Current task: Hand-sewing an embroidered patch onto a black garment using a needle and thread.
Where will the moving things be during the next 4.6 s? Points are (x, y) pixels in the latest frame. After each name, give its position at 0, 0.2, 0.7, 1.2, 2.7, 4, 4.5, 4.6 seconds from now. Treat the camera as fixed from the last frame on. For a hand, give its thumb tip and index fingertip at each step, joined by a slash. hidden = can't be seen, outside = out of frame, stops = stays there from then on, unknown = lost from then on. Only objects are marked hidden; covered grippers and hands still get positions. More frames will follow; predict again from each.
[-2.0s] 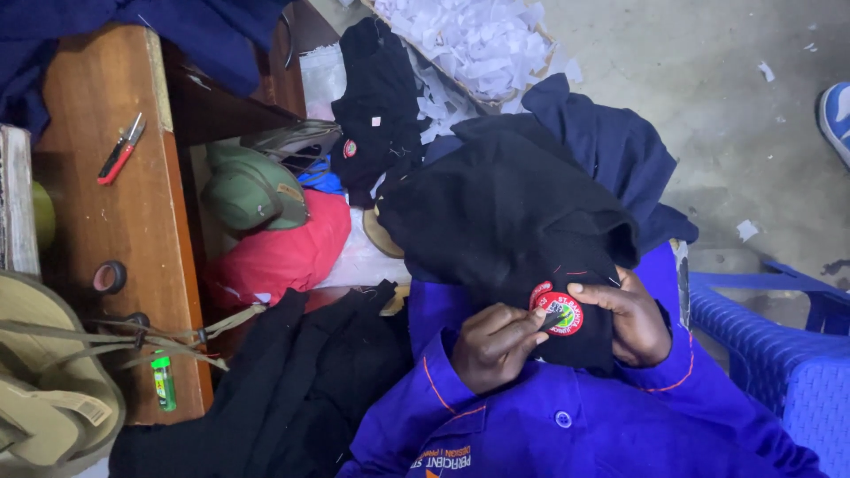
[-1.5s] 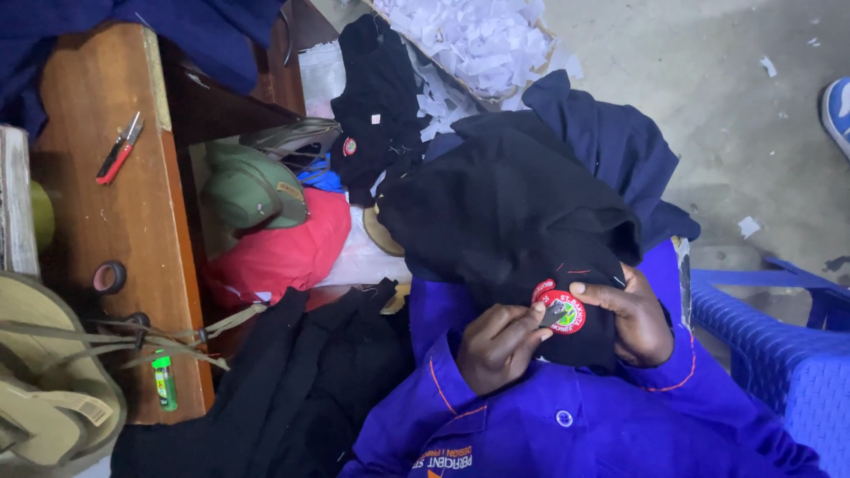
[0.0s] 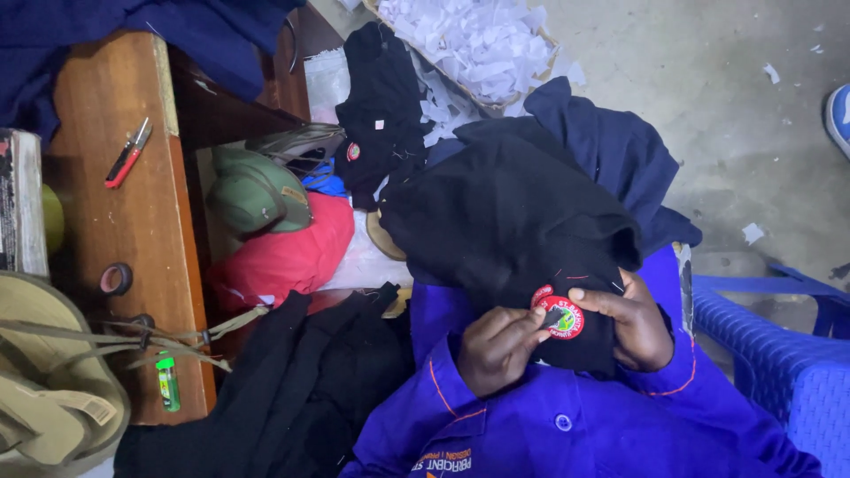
left hand: (545, 334)/(542, 314) (537, 335)/(534, 315) (531, 329)/(537, 309) (529, 318)/(534, 302) stops

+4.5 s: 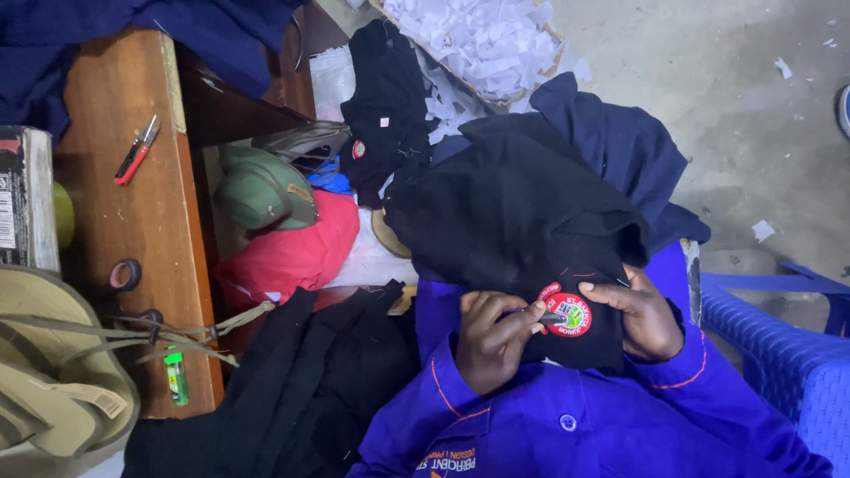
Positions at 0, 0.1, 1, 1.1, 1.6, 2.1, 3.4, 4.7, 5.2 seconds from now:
purple-handled thread snips: (542, 319) (542, 317) (542, 314) (538, 314) (545, 318) (547, 337) (548, 327) stops
left hand: (539, 321)/(543, 309) (537, 319)/(543, 308) (540, 316)/(546, 304) (537, 317)/(541, 298) (547, 326)/(544, 303) (553, 345)/(546, 319) (553, 337)/(546, 315) stops
right hand: (581, 289)/(567, 271) (580, 290)/(566, 272) (574, 285)/(571, 275) (575, 286)/(571, 274) (575, 295)/(574, 285) (573, 296)/(576, 288) (575, 296)/(570, 280) (577, 293)/(576, 286) (577, 292)/(578, 287)

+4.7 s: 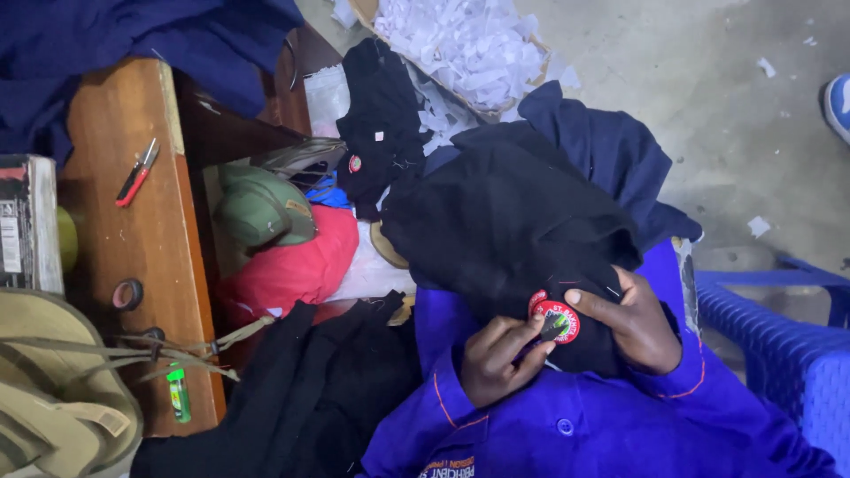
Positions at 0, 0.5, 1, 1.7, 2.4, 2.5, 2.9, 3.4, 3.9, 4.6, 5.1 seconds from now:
purple-handled thread snips: (543, 333) (545, 333) (545, 333) (546, 329) (545, 329) (545, 326) (531, 328) (513, 327) (521, 326) (518, 324) (478, 281)
left hand: (550, 342)/(541, 318) (551, 342)/(545, 320) (549, 343)/(545, 320) (551, 339)/(545, 319) (549, 338)/(541, 318) (551, 337)/(543, 316) (541, 337)/(540, 315) (539, 335)/(543, 317) (532, 329)/(543, 321) (528, 327)/(542, 319) (471, 297)/(494, 276)
right hand: (568, 295)/(567, 288) (568, 294)/(569, 289) (566, 298)/(582, 302) (566, 293)/(562, 282) (567, 292)/(561, 278) (566, 293)/(562, 282) (572, 283)/(562, 266) (569, 280)/(559, 270) (563, 292)/(552, 273) (569, 300)/(557, 280) (556, 291)/(550, 283)

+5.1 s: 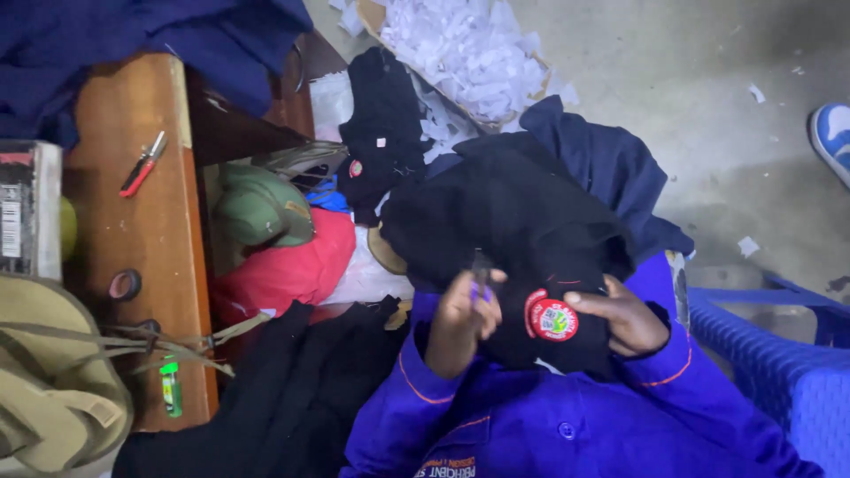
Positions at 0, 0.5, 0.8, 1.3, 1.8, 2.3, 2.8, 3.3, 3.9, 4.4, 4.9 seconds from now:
purple-handled thread snips: (481, 281) (387, 210) (460, 265) (448, 311) (516, 346) (502, 306) (492, 305) (539, 310) (543, 313) (492, 310) (515, 319)
left hand: (475, 296)/(496, 278) (421, 230)/(386, 203) (451, 238)/(427, 217) (463, 289)/(466, 254) (558, 350)/(584, 346) (532, 295)/(533, 275) (525, 307)/(520, 281) (546, 320)/(536, 284) (543, 320)/(541, 294) (519, 313)/(502, 263) (520, 329)/(512, 306)
right hand: (557, 294)/(551, 286) (584, 270)/(556, 260) (592, 264)/(556, 261) (565, 279)/(544, 262) (568, 266)/(556, 265) (567, 266)/(552, 262) (571, 272)/(550, 257) (567, 290)/(571, 257) (569, 292)/(574, 262) (569, 269)/(559, 251) (549, 317)/(529, 273)

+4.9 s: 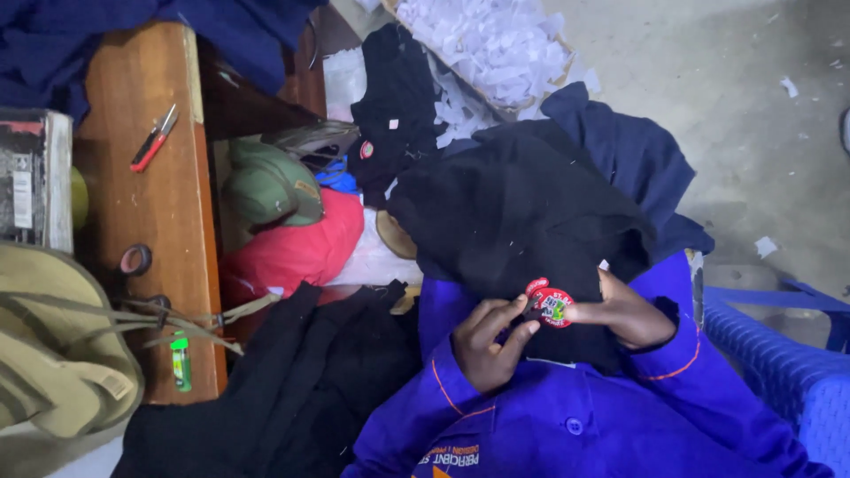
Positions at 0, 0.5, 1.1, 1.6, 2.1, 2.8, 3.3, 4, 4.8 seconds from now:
black garment with red round patch: (529, 234) (509, 241) (493, 242) (498, 245) (499, 246) (512, 257) (585, 257) (679, 300) (632, 355)
purple-handled thread snips: (527, 315) (529, 330) (530, 329) (533, 323) (528, 319) (492, 328) (457, 230) (434, 164) hidden
black garment with red patch and pink sticker: (396, 113) (396, 113) (396, 113) (396, 113) (396, 113) (396, 113) (396, 113) (396, 113) (442, 122)
left hand: (533, 325)/(525, 301) (534, 337)/(527, 315) (533, 334)/(527, 313) (535, 331)/(530, 316) (529, 327)/(524, 313) (538, 348)/(536, 312) (495, 268)/(505, 241) (440, 163)/(445, 173) (429, 183)/(436, 181)
right hand: (563, 313)/(542, 268) (571, 298)/(558, 268) (568, 300)/(557, 275) (567, 296)/(556, 268) (567, 298)/(552, 271) (579, 286)/(554, 261) (660, 269)/(691, 251) (538, 349)/(535, 289) (524, 381)/(520, 328)

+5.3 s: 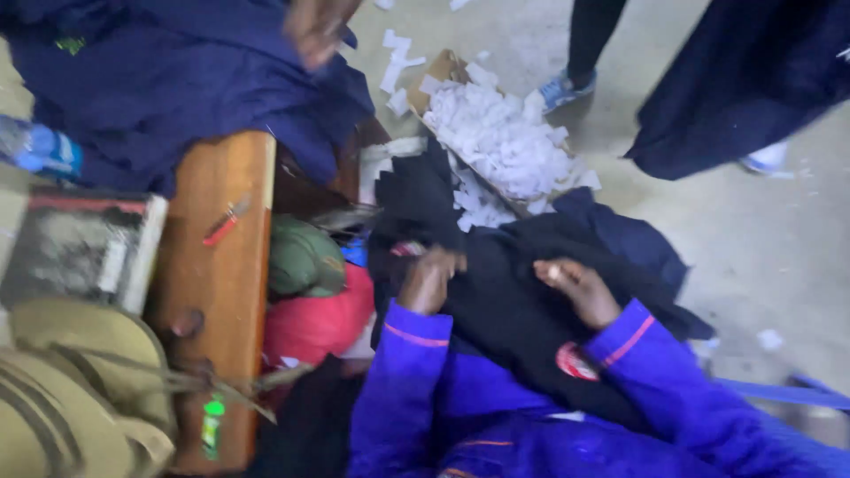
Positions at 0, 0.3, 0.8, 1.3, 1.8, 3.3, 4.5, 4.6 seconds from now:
black garment with red round patch: (538, 312) (538, 312) (509, 259) (538, 283) (540, 287) (583, 347) (569, 311) (574, 312)
purple-handled thread snips: hidden (410, 283) (486, 335) (558, 384) (492, 323) (511, 400) (547, 343) (549, 344)
black garment with red patch and pink sticker: (416, 212) (425, 189) stops
left hand: (452, 266)/(455, 275) (419, 267)/(429, 261) (597, 400)/(614, 402) (574, 392)/(591, 390) (519, 320)/(513, 288) (553, 399)/(533, 408) (542, 346)/(549, 331) (543, 347)/(550, 331)
right hand: (550, 271)/(538, 267) (558, 254)/(542, 265) (594, 298)/(589, 283) (645, 293)/(622, 290) (605, 312)/(594, 288) (676, 370)/(643, 316) (592, 351)/(574, 324) (592, 354)/(573, 329)

